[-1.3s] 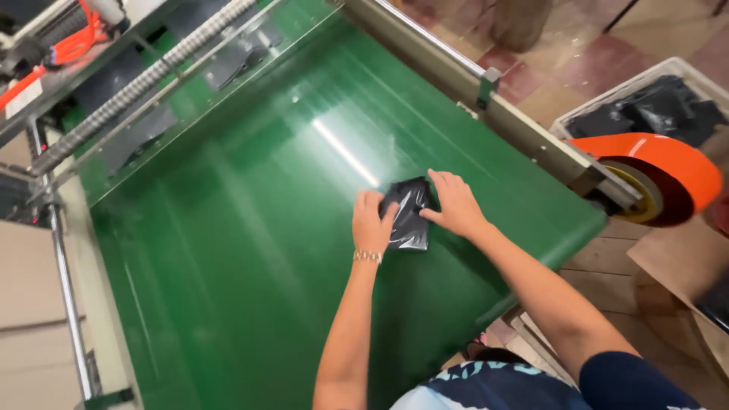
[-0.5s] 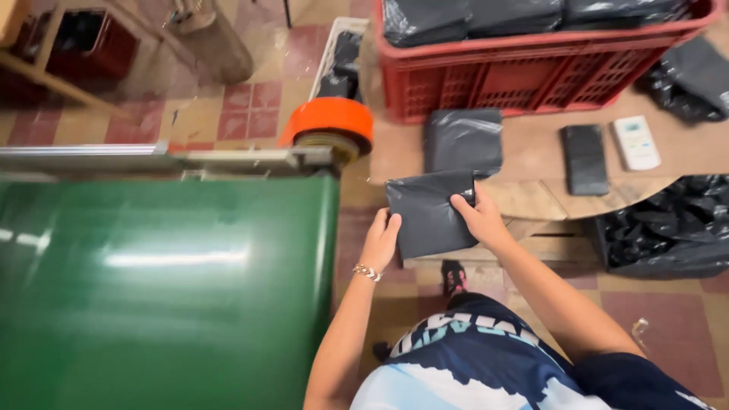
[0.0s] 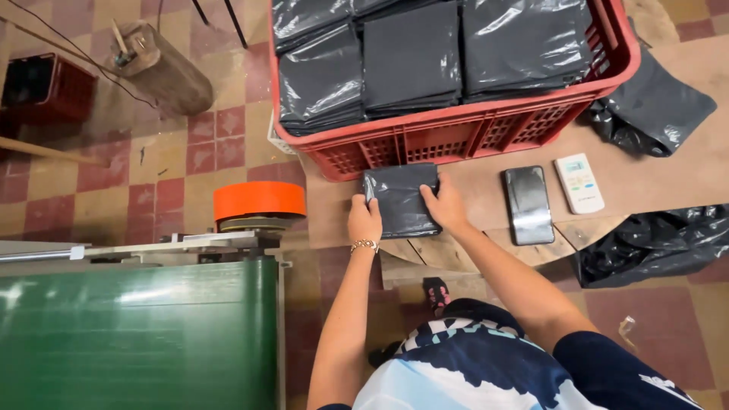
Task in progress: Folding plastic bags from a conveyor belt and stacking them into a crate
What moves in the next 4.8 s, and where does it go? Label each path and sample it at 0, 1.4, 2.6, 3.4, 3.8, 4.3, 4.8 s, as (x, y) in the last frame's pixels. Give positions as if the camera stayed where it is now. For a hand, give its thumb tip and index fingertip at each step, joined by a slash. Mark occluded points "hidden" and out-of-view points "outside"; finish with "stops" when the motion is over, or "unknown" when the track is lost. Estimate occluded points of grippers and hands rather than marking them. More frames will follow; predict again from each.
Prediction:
folded black plastic bag bundle: (402, 200) (385, 208) hidden hidden hidden hidden (311, 331)
left hand: (373, 199)/(367, 200) (363, 375)/(356, 365) outside outside outside outside outside
right hand: (422, 184)/(434, 179) (403, 224)/(413, 223) outside outside outside outside outside

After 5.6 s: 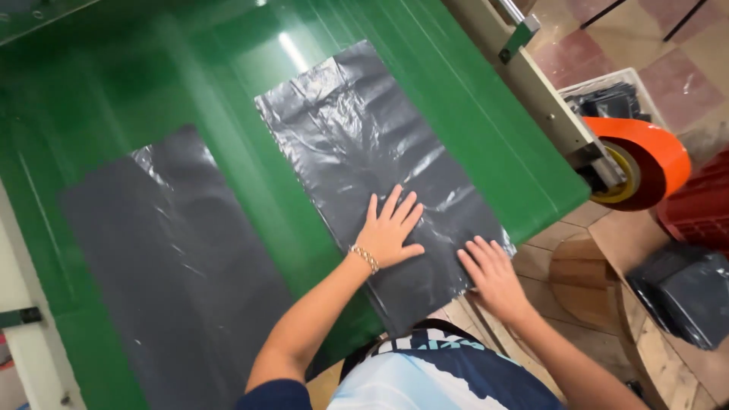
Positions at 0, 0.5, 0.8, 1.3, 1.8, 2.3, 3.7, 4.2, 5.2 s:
black plastic bag: (382, 182) (345, 118) (352, 118) (351, 106) (349, 110) (363, 123) (389, 150) (382, 148) (382, 148)
black plastic bag: (182, 279) (182, 279) (182, 279) (182, 279) (182, 279) (182, 279) (182, 279) (202, 269) (213, 220)
left hand: (425, 251)/(420, 207) (339, 164)/(376, 180) (255, 132)/(278, 141) (318, 127)/(302, 115) (263, 150)/(299, 140) (364, 155)/(345, 132) (364, 139)/(347, 146) (350, 298)/(304, 271) (70, 313)/(66, 301)
right hand: (460, 288)/(459, 252) (432, 164)/(424, 157) (355, 70)/(351, 59) (351, 84)/(351, 66) (403, 132)/(400, 126) (339, 154)/(334, 122) (410, 158)/(401, 160) (363, 307)/(338, 283) (228, 239)/(225, 237)

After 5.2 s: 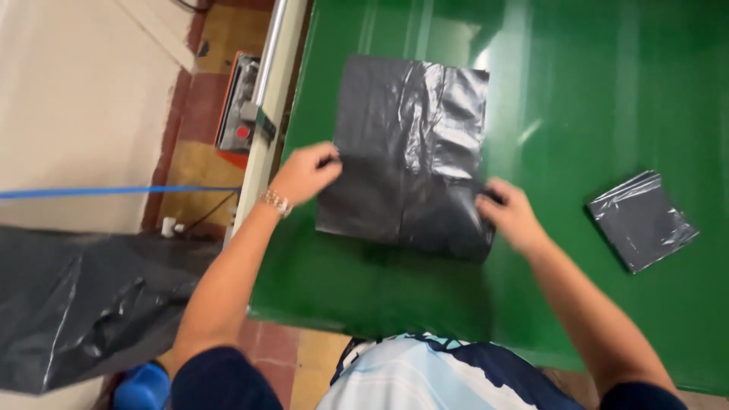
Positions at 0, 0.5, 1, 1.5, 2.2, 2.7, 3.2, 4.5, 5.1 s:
black plastic bag: (408, 159) (410, 148) (404, 145) (398, 125) (399, 139) (399, 152) (387, 172) (398, 216) (406, 187)
left hand: (339, 170)/(339, 157) (366, 61)/(359, 61) (344, 156)/(329, 158) (336, 162)/(328, 163) (338, 174)/(327, 172) (434, 184)/(429, 148) (317, 93)/(357, 113) (410, 227)/(405, 236) (412, 171)/(397, 164)
right hand: (476, 202)/(475, 198) (460, 81)/(479, 61) (470, 198)/(482, 204) (461, 194)/(473, 198) (471, 195)/(483, 193) (451, 101)/(466, 68) (450, 153)/(449, 145) (404, 261)/(394, 254) (437, 219)/(436, 206)

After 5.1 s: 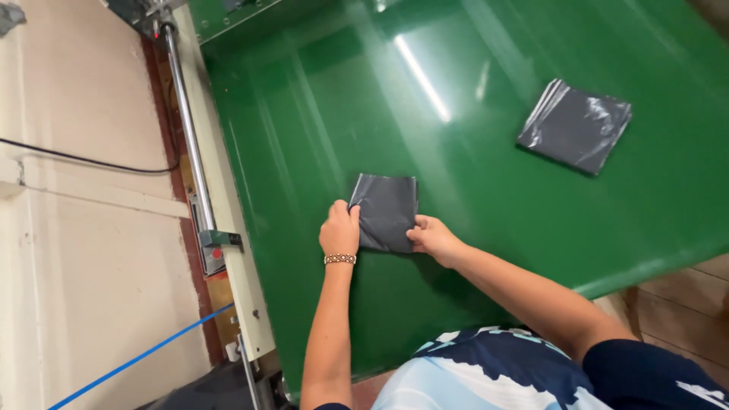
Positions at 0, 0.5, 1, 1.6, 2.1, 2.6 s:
black plastic bag: (574, 126) (574, 126) (577, 124) (614, 138) (717, 311) outside
black plastic bag: (385, 213) (505, 184) (583, 128) (615, 140) outside outside
left hand: (358, 208)/(345, 209) (486, 178)/(472, 170) (554, 107)/(533, 111) (588, 133)/(588, 118) (726, 285)/outside outside
right hand: (402, 234)/(398, 223) (507, 192)/(519, 172) (617, 129)/(632, 103) (633, 143)/(684, 84) outside outside

